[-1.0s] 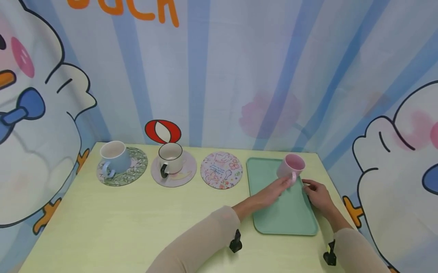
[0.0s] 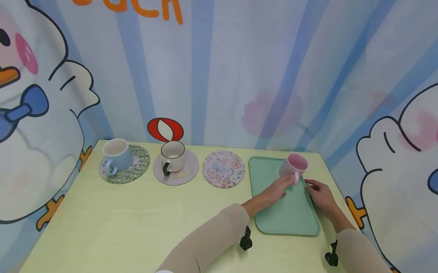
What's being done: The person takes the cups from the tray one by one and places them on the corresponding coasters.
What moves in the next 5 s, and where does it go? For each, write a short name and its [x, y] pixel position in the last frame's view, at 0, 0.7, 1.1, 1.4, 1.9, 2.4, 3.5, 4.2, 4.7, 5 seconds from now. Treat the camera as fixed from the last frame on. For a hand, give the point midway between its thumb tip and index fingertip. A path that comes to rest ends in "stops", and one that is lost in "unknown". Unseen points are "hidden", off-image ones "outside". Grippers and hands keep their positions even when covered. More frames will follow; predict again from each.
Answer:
pink mug: [294, 167] [294, 177] [295, 183] [295, 183] [295, 184] [293, 184] [278, 163] [271, 159] [267, 154] [261, 146]
left hand: [287, 173] [285, 183] [281, 184] [281, 185] [282, 185] [279, 184] [267, 169] [261, 165] [257, 162] [253, 154]

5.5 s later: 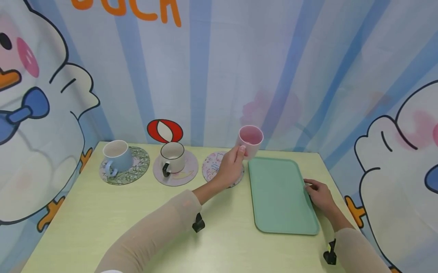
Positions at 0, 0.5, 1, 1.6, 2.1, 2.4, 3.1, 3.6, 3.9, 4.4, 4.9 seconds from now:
pink mug: [249, 142] [239, 141] [230, 144] [227, 150] [225, 154] stops
left hand: [243, 150] [235, 150] [228, 153] [225, 158] [224, 161] [224, 161] [225, 162] stops

